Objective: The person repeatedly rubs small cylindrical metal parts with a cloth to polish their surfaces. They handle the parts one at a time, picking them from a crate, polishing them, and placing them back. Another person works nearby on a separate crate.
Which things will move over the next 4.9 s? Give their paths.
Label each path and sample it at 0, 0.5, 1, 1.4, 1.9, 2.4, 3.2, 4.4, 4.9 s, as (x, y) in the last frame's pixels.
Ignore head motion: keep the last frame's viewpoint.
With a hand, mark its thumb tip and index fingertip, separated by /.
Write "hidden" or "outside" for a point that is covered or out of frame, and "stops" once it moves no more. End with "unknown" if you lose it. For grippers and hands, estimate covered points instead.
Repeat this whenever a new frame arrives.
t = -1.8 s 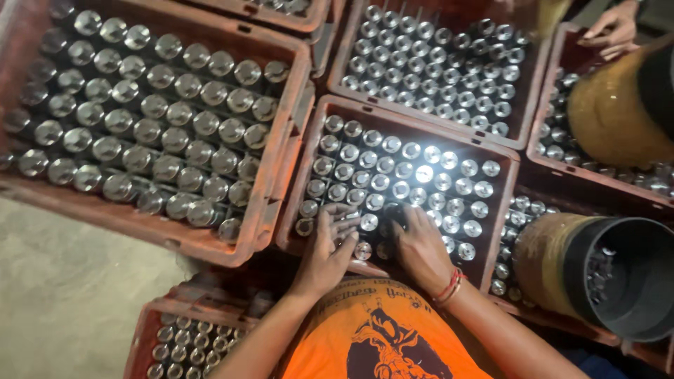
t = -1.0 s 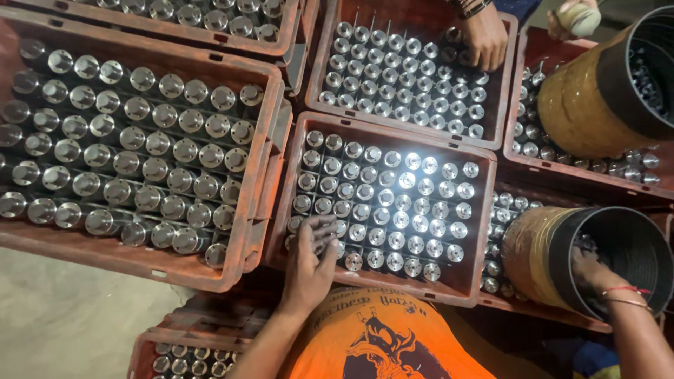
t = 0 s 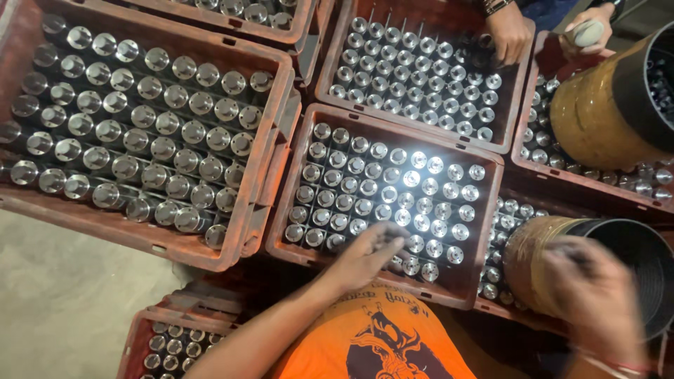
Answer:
handful of small dark metal caps: (572, 256) (352, 270) (327, 280) (304, 284) (289, 276) (285, 272) (296, 264) (291, 261) (312, 252)
left hand: (401, 241)/(407, 241) (358, 237)/(367, 246) (335, 254)/(338, 266) (314, 257)/(317, 268) (303, 255)/(306, 264) (302, 253)/(306, 262) (300, 267)/(306, 264) (308, 260)/(310, 256) (332, 256)/(317, 254)
right hand: (543, 256)/(538, 252) (360, 285)/(356, 261) (399, 233)/(388, 218) (363, 242)/(356, 218) (346, 229)/(340, 221) (302, 203)/(286, 196) (353, 249)/(350, 222) (324, 260)/(323, 247) (330, 273)/(324, 252)

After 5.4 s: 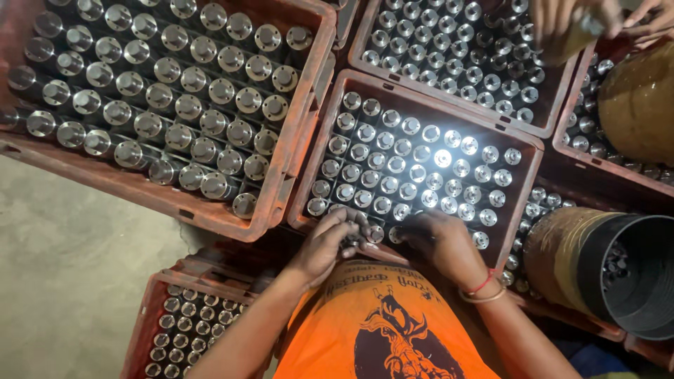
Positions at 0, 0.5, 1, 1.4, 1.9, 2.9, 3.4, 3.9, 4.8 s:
handful of small dark metal caps: (351, 240) (363, 236) (375, 245) (365, 252) (375, 247) (383, 243) (396, 246) (391, 233) (393, 234)
left hand: (354, 227)/(359, 225) (373, 230)/(373, 230) (388, 231)/(385, 246) (365, 235)/(374, 245) (382, 249)/(386, 253) (384, 227)/(391, 236) (402, 225)/(402, 190) (396, 223)/(405, 227) (395, 237)/(402, 232)
right hand: (403, 241)/(401, 228) (389, 250)/(394, 236) (407, 227)/(405, 218) (408, 216)/(405, 209) (400, 241)/(395, 229) (440, 210)/(433, 198) (414, 223)/(406, 217) (444, 199)/(435, 177) (452, 163)/(446, 155)

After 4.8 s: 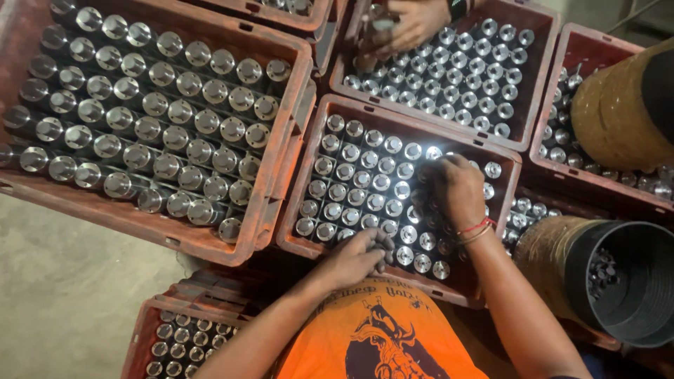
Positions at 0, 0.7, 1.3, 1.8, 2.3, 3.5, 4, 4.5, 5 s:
handful of small dark metal caps: (381, 251) (383, 240) (370, 240) (368, 235) (371, 226) (390, 235) (383, 246) (379, 247) (376, 242)
left hand: (383, 253)/(390, 248) (389, 238)/(384, 234) (378, 242)/(380, 236) (377, 239)/(376, 236) (379, 232)/(378, 210) (400, 226)/(398, 195) (388, 250)/(393, 239) (384, 244)/(389, 249) (383, 245)/(385, 231)
right hand: (433, 179)/(426, 172) (399, 223)/(403, 221) (434, 155)/(439, 153) (431, 153)/(435, 151) (394, 241)/(391, 213) (410, 227)/(405, 226) (445, 193)/(453, 190) (449, 187)/(454, 181) (647, 101)/(652, 99)

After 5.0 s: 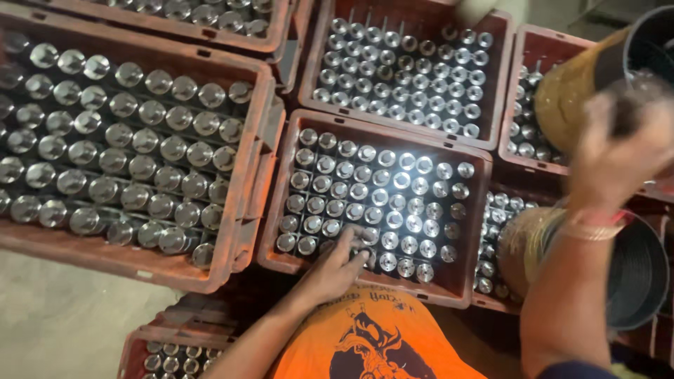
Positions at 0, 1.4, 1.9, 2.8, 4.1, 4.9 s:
left hand: (365, 253)/(367, 239) (371, 260)/(365, 214) (347, 256)/(360, 254) (340, 249)/(344, 222) (367, 245)/(370, 215) (346, 239)/(347, 249)
right hand: (594, 95)/(599, 93) (386, 253)/(379, 237) (424, 184)/(421, 180) (368, 246)/(372, 227) (409, 211)/(412, 206) (418, 229)/(419, 217)

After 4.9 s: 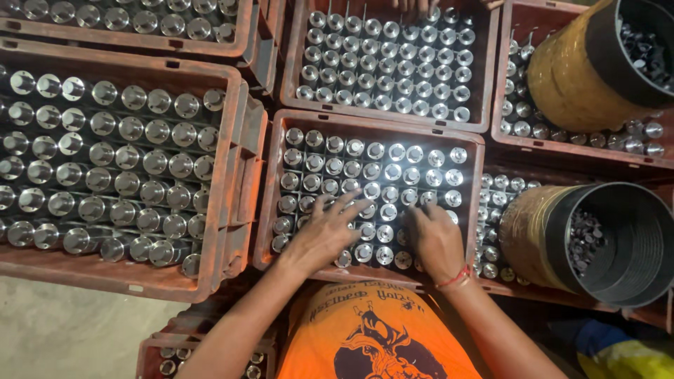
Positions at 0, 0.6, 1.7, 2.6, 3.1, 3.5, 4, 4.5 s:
handful of small dark metal caps: hidden hidden hidden (577, 246) (637, 250) (389, 231) (354, 251) (355, 263)
left hand: (341, 234)/(343, 244) (378, 228)/(372, 224) (366, 228)/(360, 209) (343, 227)/(339, 209) (379, 232)/(380, 220) (379, 202)/(406, 209) (352, 212)/(372, 221) (367, 229)/(385, 231)
right hand: (413, 219)/(412, 207) (409, 239)/(408, 219) (424, 256)/(407, 240) (545, 256)/(542, 234) (653, 215)/(639, 208) (409, 226)/(400, 216) (360, 243)/(350, 219) (356, 249)/(365, 209)

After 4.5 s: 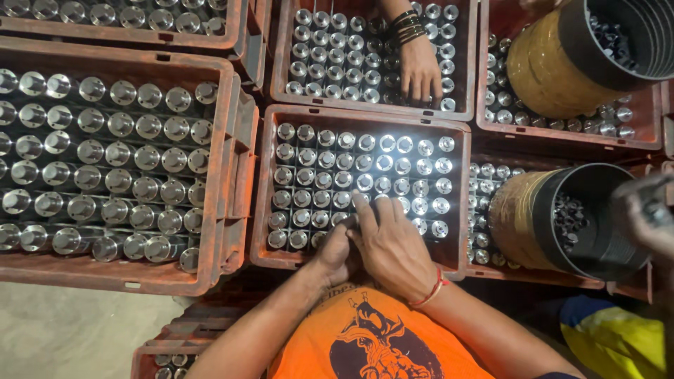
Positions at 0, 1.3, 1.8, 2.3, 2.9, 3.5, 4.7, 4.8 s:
handful of small dark metal caps: (354, 251) (363, 247) (361, 247) (362, 238) (360, 244) (369, 236) (380, 238) (379, 238)
left hand: (363, 218)/(380, 219) (376, 228)/(375, 232) (374, 229)/(375, 233) (373, 226)/(376, 231) (366, 227)/(374, 233) (375, 222)/(378, 223) (384, 225)/(387, 225) (387, 224)/(384, 222)
right hand: (355, 235)/(362, 195) (417, 181)/(414, 178) (425, 138)/(427, 135) (397, 195)/(399, 182) (423, 167)/(425, 163) (407, 200)/(412, 192) (424, 213)/(418, 200) (427, 214)/(420, 187)

